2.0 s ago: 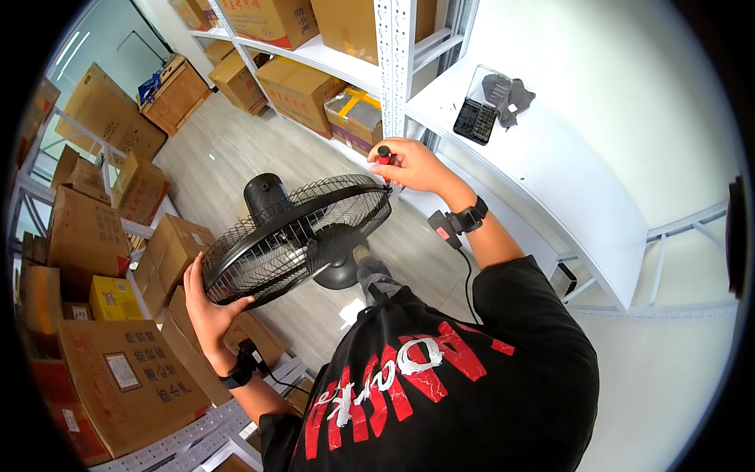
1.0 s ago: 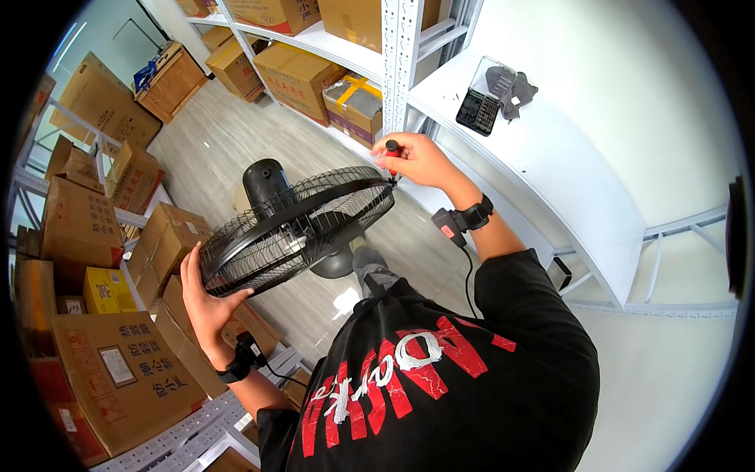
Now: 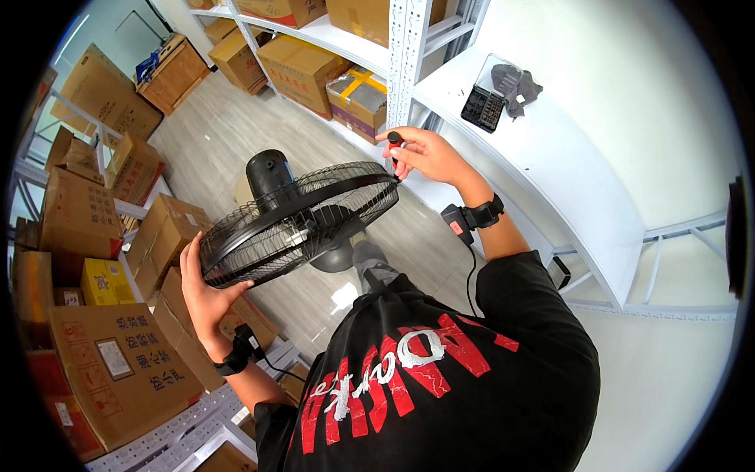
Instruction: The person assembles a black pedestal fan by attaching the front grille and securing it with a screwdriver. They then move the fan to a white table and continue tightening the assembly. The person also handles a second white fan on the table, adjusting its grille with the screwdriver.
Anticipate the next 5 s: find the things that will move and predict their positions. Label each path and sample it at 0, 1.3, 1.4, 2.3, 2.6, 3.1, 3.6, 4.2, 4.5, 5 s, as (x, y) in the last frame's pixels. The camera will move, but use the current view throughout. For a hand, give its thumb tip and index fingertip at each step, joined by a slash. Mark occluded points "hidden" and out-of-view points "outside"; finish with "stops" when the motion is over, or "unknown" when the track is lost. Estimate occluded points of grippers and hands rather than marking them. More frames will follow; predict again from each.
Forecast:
red and black screwdriver: (394, 149) (401, 156) (401, 154) (401, 156) (397, 161) (398, 159) (401, 163) (398, 157) (400, 161) (393, 152)
right hand: (390, 155)/(382, 144) (388, 166)/(393, 152) (387, 165)/(391, 150) (388, 164)/(403, 156) (396, 167)/(386, 157) (389, 162)/(393, 155) (399, 166)/(391, 161) (396, 162)/(384, 146) (399, 166)/(392, 156) (382, 160)/(379, 149)

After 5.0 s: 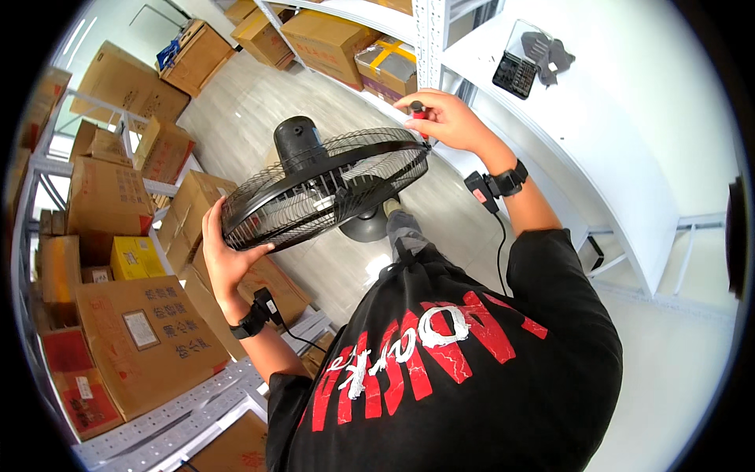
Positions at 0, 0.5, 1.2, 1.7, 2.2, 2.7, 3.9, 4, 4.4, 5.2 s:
red and black screwdriver: (420, 116) (409, 119) (419, 119) (422, 113) (450, 55) (409, 126) (412, 129) (413, 132) stops
round wire front fan grille: (328, 196) (328, 198) (327, 193) (328, 195) (299, 173) (284, 164) (294, 178) stops
left hand: (267, 245)/(225, 198) (263, 245)/(220, 200) (267, 245)/(222, 201) (270, 247)/(226, 200) (225, 201)/(191, 181) (203, 181)/(184, 178) (223, 222)/(185, 207) (227, 223)/(186, 207) (226, 222)/(185, 207) (228, 237)/(195, 219)
right hand: (409, 123)/(405, 112) (405, 126)/(409, 122) (420, 127)/(408, 118) (407, 122)/(419, 113) (437, 59)/(436, 57) (397, 103)/(393, 115) (394, 141)/(396, 119) stops

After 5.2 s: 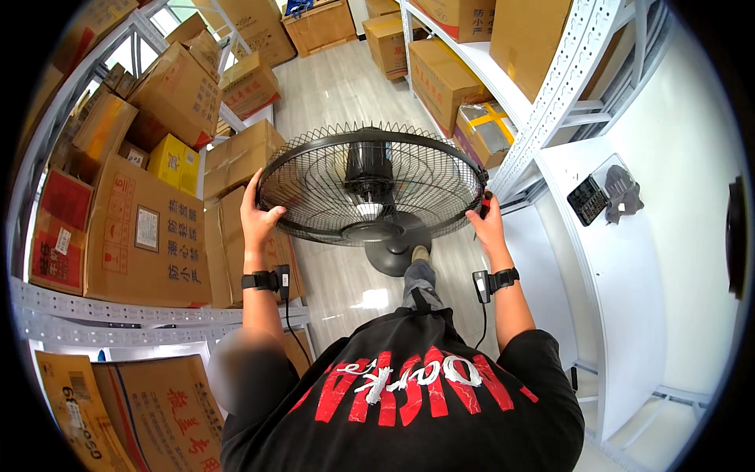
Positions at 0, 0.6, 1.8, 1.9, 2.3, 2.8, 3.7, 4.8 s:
red and black screwdriver: (484, 209) (477, 233) (484, 190) (484, 187) (484, 203) (485, 220) (479, 237) (478, 196)
round wire front fan grille: (370, 195) (374, 204) (365, 165) (365, 164) (372, 176) (376, 188) (377, 200) (362, 159)
left hand: (287, 206)/(262, 170) (291, 208)/(269, 173) (280, 190)/(276, 193) (283, 194)/(276, 198) (289, 212)/(276, 205) (290, 220)/(278, 206) (290, 230)/(281, 218) (271, 192)/(277, 202)
right hand: (464, 211)/(477, 192) (471, 217)/(479, 207) (474, 150)/(478, 163) (472, 145)/(475, 157) (481, 173)/(483, 177) (480, 194)/(487, 190) (470, 223)/(477, 207) (464, 150)/(470, 169)

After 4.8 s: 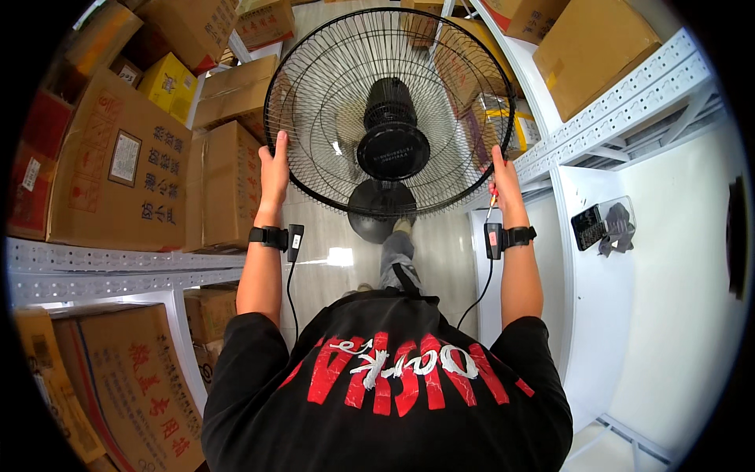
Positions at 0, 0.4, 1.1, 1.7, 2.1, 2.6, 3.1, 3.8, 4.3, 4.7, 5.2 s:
red and black screwdriver: (494, 195) (498, 158) (492, 219) (487, 230) (529, 270) (607, 396) (592, 463) (560, 435) (553, 424) (552, 416) (557, 414)
round wire front fan grille: (390, 124) (386, 98) (398, 144) (395, 169) (429, 201) (590, 285) (606, 376) (593, 380) (589, 361) stops
left hand: (279, 137)/(280, 148) (283, 112)/(279, 137) (291, 171)/(282, 165) (293, 190)/(284, 173) (300, 214)/(297, 191) (450, 225)/(458, 201) (612, 291)/(616, 286) (598, 315)/(586, 320) (562, 320)/(564, 305) (561, 322)/(559, 317) (565, 316)/(565, 304)
right hand: (495, 146)/(493, 165) (491, 107)/(487, 136) (497, 183)/(497, 190) (487, 203)/(492, 200) (526, 252)/(536, 241) (607, 391)/(621, 378) (588, 446)/(603, 457) (556, 421)/(568, 431) (552, 414)/(560, 418) stops

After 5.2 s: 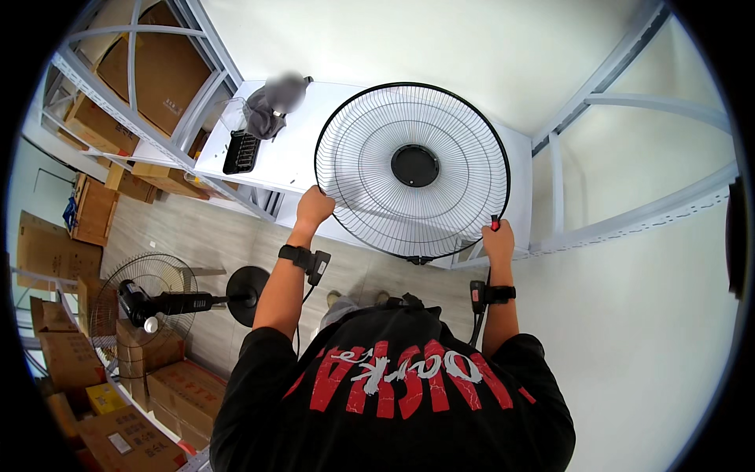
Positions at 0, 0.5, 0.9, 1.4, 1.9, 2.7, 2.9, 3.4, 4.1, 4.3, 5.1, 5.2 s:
red and black screwdriver: (494, 225) (496, 245) (506, 266) (480, 315) (481, 316) (519, 276) (522, 270) (515, 256) (506, 247) (503, 245) (508, 240) (508, 238)
round wire front fan grille: (413, 168) (416, 167) (414, 170) (413, 172) (418, 175) (431, 189) (436, 197) (426, 186) (415, 184) stops
left hand: (328, 199)/(320, 194) (342, 213)/(336, 214) (366, 227)/(369, 244) (418, 245)/(428, 255) (426, 245)/(443, 254) (408, 271)/(394, 262) (426, 269)/(423, 245) (485, 212)/(512, 204) (494, 211)/(503, 207) stops
right hand: (486, 227)/(495, 230) (487, 231)/(488, 232) (513, 256)/(507, 256) (488, 325)/(488, 314) (486, 331)/(491, 325) (522, 288)/(523, 279) (522, 282)/(522, 269) (516, 272)/(515, 259) (504, 262)/(506, 250) (500, 257)/(503, 249) (510, 251)/(505, 247) (509, 249)/(502, 247)

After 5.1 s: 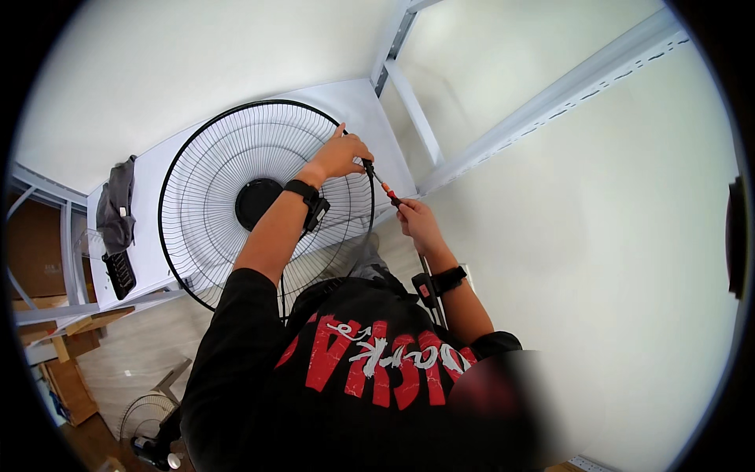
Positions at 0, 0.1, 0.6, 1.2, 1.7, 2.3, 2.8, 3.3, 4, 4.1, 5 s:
red and black screwdriver: (392, 196) (390, 194) (381, 191) (382, 193) (384, 194) (384, 196) (381, 186) stops
left hand: (362, 171)/(369, 162) (361, 171)/(368, 161) (352, 166)/(360, 155) (357, 169)/(364, 159) (358, 167)/(365, 158) (358, 164)/(365, 155) (354, 162)/(362, 151) (354, 160)/(360, 148) stops
right hand: (400, 206)/(393, 204) (397, 205)/(390, 206) (381, 196)/(380, 201) (381, 196)/(380, 207) (383, 197)/(382, 208) (385, 196)/(381, 207) (382, 195)/(390, 200) (379, 197)/(383, 203) (380, 192)/(382, 200) (379, 193)/(381, 202) (383, 188)/(381, 196)

